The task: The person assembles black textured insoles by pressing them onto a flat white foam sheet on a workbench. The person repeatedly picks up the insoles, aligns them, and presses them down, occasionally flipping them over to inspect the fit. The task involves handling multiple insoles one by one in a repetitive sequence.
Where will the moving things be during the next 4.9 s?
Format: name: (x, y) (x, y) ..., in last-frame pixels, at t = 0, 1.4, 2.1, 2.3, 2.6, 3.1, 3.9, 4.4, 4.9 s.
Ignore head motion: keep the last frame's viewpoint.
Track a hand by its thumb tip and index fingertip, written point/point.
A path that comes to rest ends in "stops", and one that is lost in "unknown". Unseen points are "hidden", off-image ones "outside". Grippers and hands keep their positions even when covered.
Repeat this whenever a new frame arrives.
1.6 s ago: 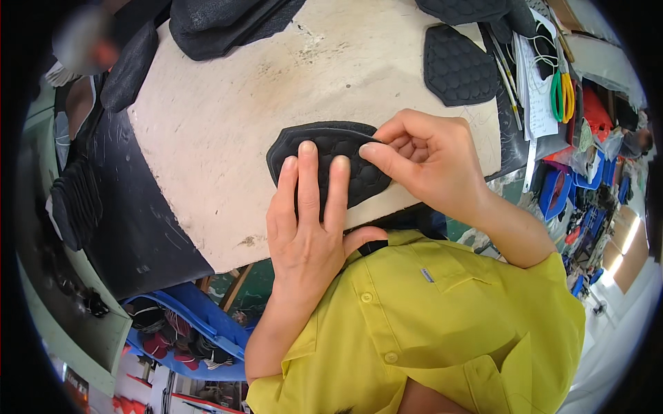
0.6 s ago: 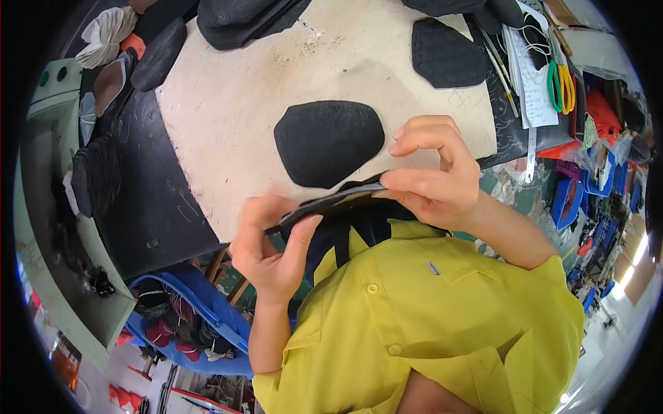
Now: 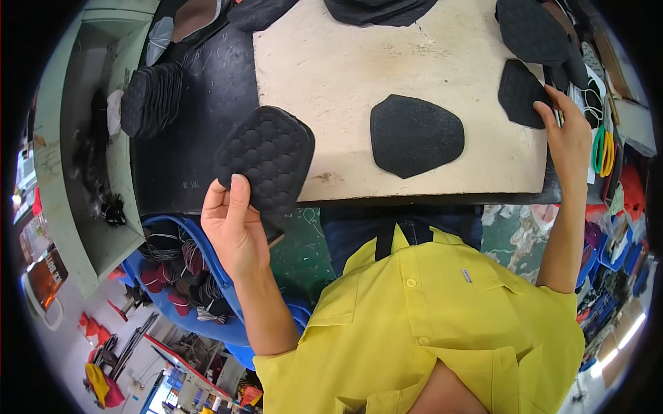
black quilted insole pad: (266, 160) (217, 160) stops
black quilted insole pad: (523, 94) (421, 138) (410, 144) (410, 141) (416, 194) (412, 209) (384, 219) (401, 229) (363, 220)
left hand: (237, 179)/(234, 167) (395, 195)/(395, 168) (445, 207)/(421, 136) (437, 200)/(422, 139) (386, 203)/(390, 184) (373, 216)/(392, 205) (386, 246)/(393, 239) (372, 239)/(379, 239) (328, 222)/(310, 217)
right hand: (542, 100)/(552, 86) (443, 131)/(449, 129) (449, 135)/(460, 136) (455, 143)/(465, 141) (443, 200)/(458, 171) (452, 215)/(453, 204) (424, 215)/(427, 220) (403, 195)/(419, 203) (403, 233)/(402, 198)

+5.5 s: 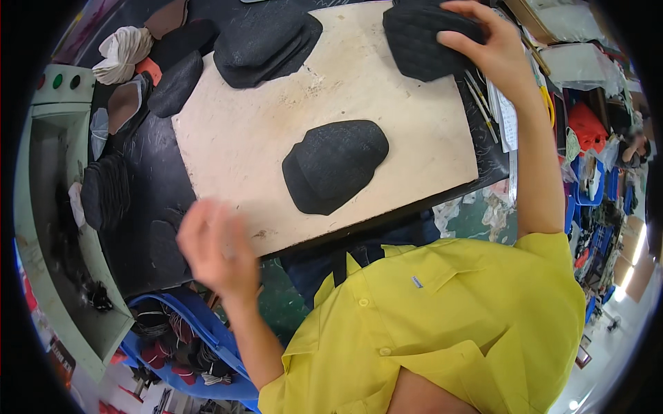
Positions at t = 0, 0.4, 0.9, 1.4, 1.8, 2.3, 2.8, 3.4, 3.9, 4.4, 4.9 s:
black quilted insole pad: (430, 43) (436, 51) (444, 46) (346, 176) (340, 176) (344, 178) (337, 183) (337, 249) (173, 236) stops
black quilted insole pad: hidden hidden hidden hidden hidden hidden hidden (442, 60) (439, 56) (378, 149) (313, 196)
left hand: (238, 218)/(220, 206) (360, 238)/(336, 191) (197, 243)/(158, 233) (333, 240)/(321, 232) (332, 235)/(321, 219) (348, 237)/(325, 209) (385, 237)/(348, 177) (325, 246)/(323, 232) (155, 248)/(141, 246) (299, 244)/(295, 242) (301, 242)/(300, 236)
right hand: (440, 39)/(443, 12) (454, 45)/(457, 29) (479, 47)/(477, 31) (362, 159)/(364, 153) (359, 160)/(362, 153) (354, 166)/(359, 156) (366, 161)/(374, 157) (361, 242)/(354, 219) (451, 48)/(465, 29) (424, 130)/(419, 115) (341, 180)/(344, 176)

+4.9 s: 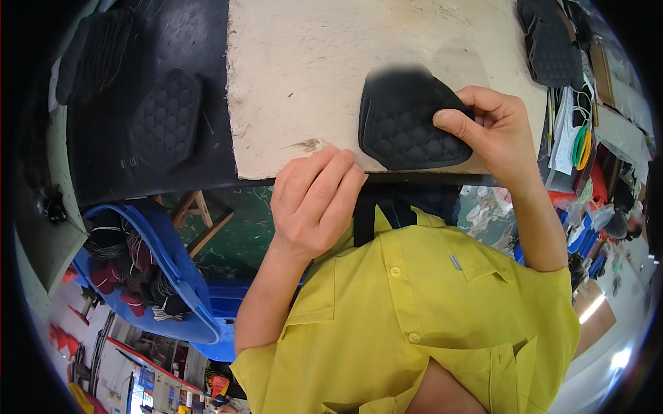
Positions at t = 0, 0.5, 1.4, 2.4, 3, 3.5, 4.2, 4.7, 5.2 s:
black quilted insole pad: (414, 120) (410, 121) (403, 126) (182, 113) (182, 113) (182, 113) (182, 113) (182, 113) hidden
black quilted insole pad: hidden hidden (564, 65) (543, 55) (459, 119) (437, 121) (430, 118) (434, 128) (214, 125)
left hand: (348, 173)/(357, 165) (369, 181)/(372, 154) (414, 191)/(403, 125) (222, 132)/(197, 114) (392, 189)/(384, 176) (394, 186)/(397, 154) (443, 193)/(419, 110) (433, 182)/(419, 111) (187, 151)/(181, 138)
right hand: (435, 118)/(434, 116) (424, 120)/(432, 114) (448, 135)/(464, 129) (552, 64)/(571, 60) (473, 120)/(473, 115) (448, 121)/(450, 119) (460, 128)/(471, 121) (469, 139)/(485, 139) (552, 78)/(563, 74)

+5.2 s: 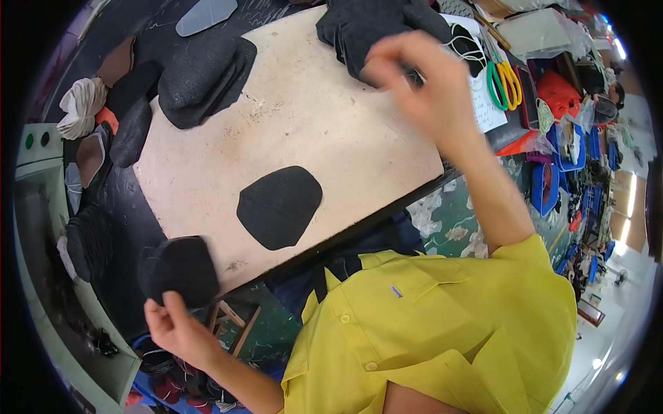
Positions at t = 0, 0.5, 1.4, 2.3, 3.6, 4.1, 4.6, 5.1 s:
black quilted insole pad: (184, 271) (163, 268) (163, 268) (163, 268) hidden hidden hidden hidden
black quilted insole pad: hidden (357, 76) (297, 198) (294, 204) (163, 278) stops
black quilted insole pad: hidden hidden hidden hidden (371, 47) (376, 50) (313, 193) (295, 93)
black quilted insole pad: hidden hidden hidden hidden hidden hidden (343, 72) (331, 101)
left hand: (175, 294)/(169, 288) (287, 262)/(278, 257) (301, 258)/(288, 244) (341, 244)/(309, 205) (179, 282)/(167, 270) (351, 264)/(314, 210) (272, 271)/(268, 265) (273, 266)/(270, 260)
right hand: (369, 85)/(376, 70) (396, 70)/(391, 49) (290, 199)/(301, 185) (299, 180)/(312, 171) (295, 196)/(290, 187) (386, 44)/(394, 22) (332, 162)/(319, 141) (321, 70)/(322, 53)

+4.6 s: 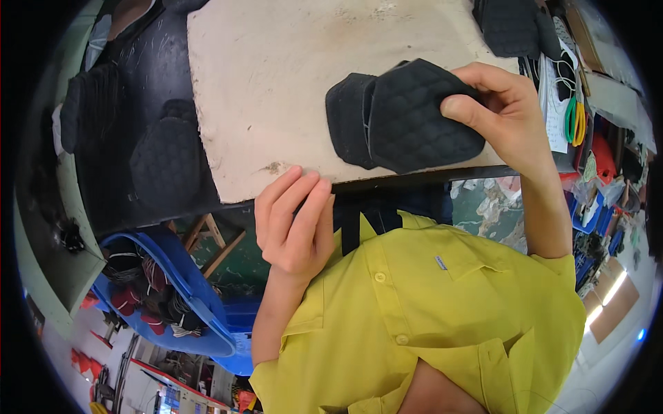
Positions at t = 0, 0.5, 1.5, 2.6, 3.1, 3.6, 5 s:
black quilted insole pad: (425, 116) (430, 15) (270, 46) stops
black quilted insole pad: (510, 26) (487, 40) (440, 75) (381, 120) (384, 118) (378, 122) (391, 192)
left hand: (317, 191)/(322, 179) (322, 185)/(328, 175) (228, 93)/(253, 53) (380, 197)/(356, 155) (417, 189)/(370, 119) (406, 205)/(385, 137) (342, 216)/(347, 208)
right hand: (455, 95)/(447, 69) (469, 11)/outside (460, 66)/(453, 53) (391, 108)/(399, 96) (414, 107)/(420, 107) (416, 122)/(427, 110) (389, 125)/(395, 129)

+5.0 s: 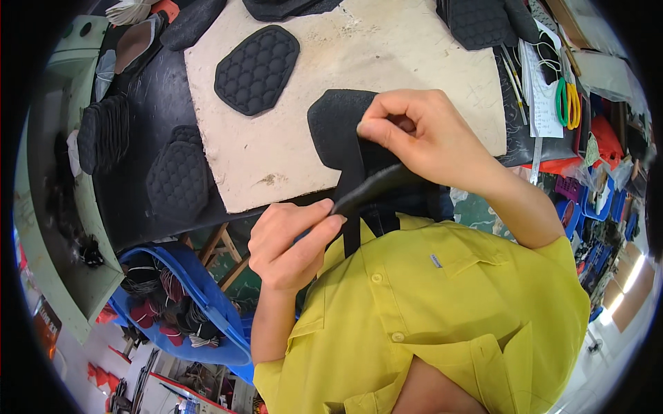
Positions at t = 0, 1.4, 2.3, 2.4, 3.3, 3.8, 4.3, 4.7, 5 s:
black quilted insole pad: (368, 191) (371, 249) (335, 241) (326, 235) (307, 204) (316, 200) (328, 209) (361, 219) (395, 233)
thin black fabric liner: (354, 160) (351, 157) (400, 101) (414, 88) (401, 84) (388, 110) stops
thin black fabric liner: hidden (375, 251) (339, 244) (331, 237) (311, 206) (319, 202) (329, 202) (375, 175) (403, 159)
left hand: (332, 219)/(331, 209) (342, 256)/(354, 261) (313, 255)/(322, 254) (306, 251)/(315, 244) (284, 236)/(297, 210) (297, 221)/(310, 213) (312, 221)/(281, 206) (343, 230)/(359, 219) (361, 271)/(372, 278)
right hand: (363, 132)/(372, 135) (353, 111)/(359, 110) (460, 99)/(465, 95) (448, 156)/(454, 152) (444, 66)/(432, 72) (357, 214)/(350, 173) (373, 209)/(367, 189) (375, 204)/(384, 203) (448, 101)/(442, 113)

